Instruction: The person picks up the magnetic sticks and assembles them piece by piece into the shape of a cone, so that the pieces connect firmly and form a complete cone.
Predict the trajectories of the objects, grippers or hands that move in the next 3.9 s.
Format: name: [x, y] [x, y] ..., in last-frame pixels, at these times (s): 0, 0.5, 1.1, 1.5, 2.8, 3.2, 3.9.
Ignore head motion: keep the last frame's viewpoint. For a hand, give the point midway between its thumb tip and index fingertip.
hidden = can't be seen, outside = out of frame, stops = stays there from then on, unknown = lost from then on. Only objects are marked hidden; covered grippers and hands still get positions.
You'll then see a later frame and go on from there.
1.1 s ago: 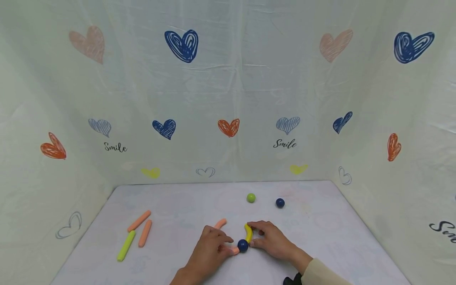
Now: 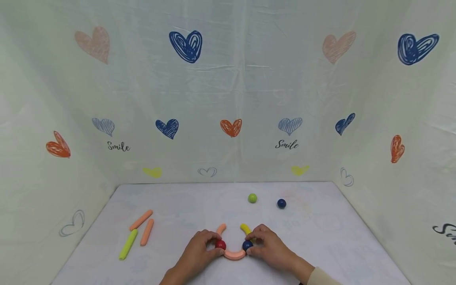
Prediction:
dark blue magnetic ball: [281, 203] [281, 203] [281, 203] [281, 203] [282, 204] [281, 204] [236, 222]
left hand: [222, 249] [222, 252] [218, 245] [216, 235] stops
right hand: [243, 250] [244, 251] [244, 249] [250, 238] [281, 205] [280, 206] [233, 226]

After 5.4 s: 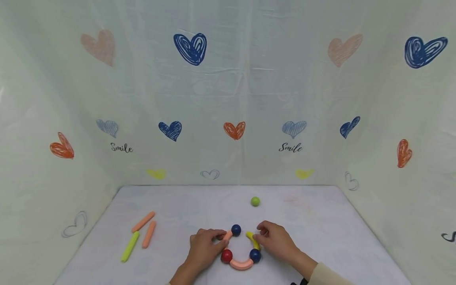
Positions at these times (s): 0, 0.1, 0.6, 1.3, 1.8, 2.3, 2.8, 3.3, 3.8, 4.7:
yellow curved magnetic stick: [254, 239] [253, 239] [251, 239] [251, 240] [250, 239] [242, 234] [238, 230] stops
peach curved magnetic stick: [227, 238] [227, 238] [227, 239] [228, 241] [228, 241] [224, 245] [223, 247] [222, 246] [222, 246] [222, 251]
peach curved magnetic stick: [242, 266] [242, 266] [242, 267] [243, 267] [243, 267] [248, 262] [250, 253] stops
red magnetic ball: [227, 256] [227, 256] [227, 258] [227, 259] [228, 259] [233, 262] stops
dark blue magnetic ball: [255, 255] [255, 255] [255, 254] [255, 254] [256, 254] [254, 244] [250, 236] stops
dark blue magnetic ball: [236, 230] [236, 230] [238, 232] [238, 233] [238, 233] [229, 234] [224, 234] stops
left hand: [226, 241] [226, 241] [227, 243] [227, 245] [230, 260] [231, 268] [230, 265] [229, 262] [229, 261] [207, 242]
right hand: [252, 236] [254, 241] [250, 249] [250, 249] [252, 257] [249, 247] [248, 238] stops

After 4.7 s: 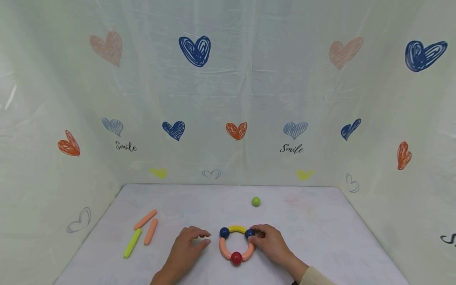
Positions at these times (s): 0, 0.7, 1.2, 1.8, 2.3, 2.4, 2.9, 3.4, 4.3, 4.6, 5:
peach straight magnetic stick: [151, 232] [149, 232] [163, 227] [165, 229] [180, 221] [186, 219] [215, 219] [224, 220] stops
left hand: [207, 240] [158, 226] [164, 229] [162, 230] [175, 223] [182, 221] [213, 220] [223, 223] [224, 232] [224, 231] [224, 239]

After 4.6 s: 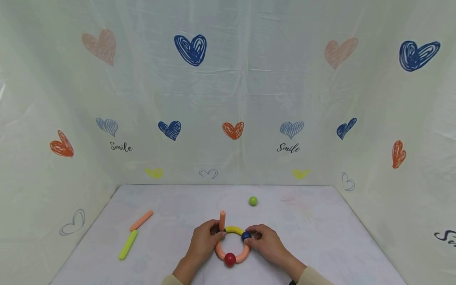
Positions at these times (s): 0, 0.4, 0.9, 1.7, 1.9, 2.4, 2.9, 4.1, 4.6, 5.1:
peach curved magnetic stick: [219, 250] [220, 248] [218, 236] [220, 232] stops
peach curved magnetic stick: [244, 253] [242, 254] [239, 255] [231, 257] stops
red magnetic ball: [230, 259] [228, 257] [223, 252] [218, 246] stops
dark blue magnetic ball: [246, 237] [246, 237] [246, 238] [245, 248] stops
dark blue magnetic ball: [222, 233] [223, 231] [224, 227] [232, 226] stops
peach straight magnetic stick: [222, 221] [223, 218] [226, 215] [234, 214] stops
lime green straight magnetic stick: [128, 245] [128, 245] [128, 245] [128, 245] [128, 245] [128, 245] [130, 239] [134, 240] [170, 228] [213, 232]
left hand: [221, 231] [221, 239] [225, 256] [218, 250] [218, 249] [203, 242] [137, 232] [128, 244] [168, 233] [213, 236]
right hand: [243, 239] [243, 239] [243, 241] [240, 251] stops

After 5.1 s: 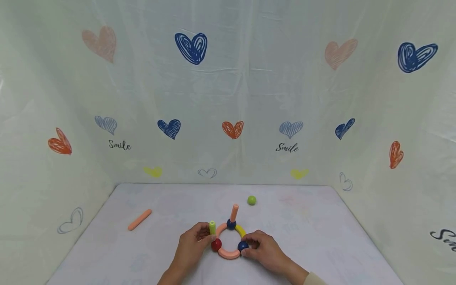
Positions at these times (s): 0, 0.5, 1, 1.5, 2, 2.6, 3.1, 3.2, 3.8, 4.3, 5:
yellow curved magnetic stick: [241, 230] [241, 230] [241, 230] [245, 234] [246, 240] [247, 245] [244, 248] stops
peach curved magnetic stick: [220, 229] [220, 229] [220, 229] [226, 227] [227, 227] [231, 225] stops
peach curved magnetic stick: [229, 255] [229, 255] [229, 255] [225, 254] [224, 254] [223, 250] [218, 246] stops
red magnetic ball: [217, 245] [217, 245] [218, 245] [218, 240] [217, 239] [219, 234] [219, 230] stops
dark blue magnetic ball: [243, 246] [243, 246] [243, 247] [240, 251] [240, 252] [237, 253] [231, 254] stops
dark blue magnetic ball: [231, 224] [231, 224] [231, 224] [237, 226] [237, 226] [242, 227] [243, 231] stops
peach straight magnetic stick: [234, 213] [234, 213] [234, 213] [241, 216] [241, 216] [245, 219] [246, 223] stops
lime green straight magnetic stick: [212, 230] [218, 231] [218, 232] [219, 227] [219, 227] [221, 222] stops
left hand: [212, 234] [217, 238] [217, 243] [217, 239] [216, 240] [216, 235] [208, 229] [197, 224] [143, 212] [136, 218] [139, 220]
right hand: [238, 250] [238, 250] [238, 250] [238, 254] [240, 227] [239, 229] [240, 235] stops

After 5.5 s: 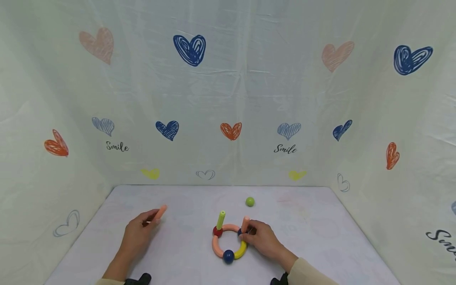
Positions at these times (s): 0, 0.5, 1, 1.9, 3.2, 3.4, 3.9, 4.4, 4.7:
yellow curved magnetic stick: [242, 250] [242, 250] [242, 250] [239, 253] [234, 259] stops
peach curved magnetic stick: [230, 227] [230, 227] [230, 227] [234, 228] [240, 232] stops
peach curved magnetic stick: [216, 248] [216, 248] [216, 243] [216, 236] stops
red magnetic ball: [217, 232] [217, 232] [217, 232] [219, 229] [228, 228] stops
dark blue magnetic ball: [241, 233] [240, 232] [240, 232] [242, 236] [245, 246] stops
peach straight magnetic stick: [245, 224] [245, 224] [245, 224] [247, 228] [248, 237] stops
lime green straight magnetic stick: [221, 221] [221, 221] [221, 221] [223, 219] [231, 218] stops
peach straight magnetic stick: [159, 215] [195, 229] [225, 242] [226, 242] [223, 240] stops
left hand: [154, 216] [194, 232] [226, 248] [226, 254] [222, 252] stops
right hand: [239, 237] [238, 237] [238, 237] [240, 239] [242, 251] [242, 251] [251, 236] [251, 202] [248, 203]

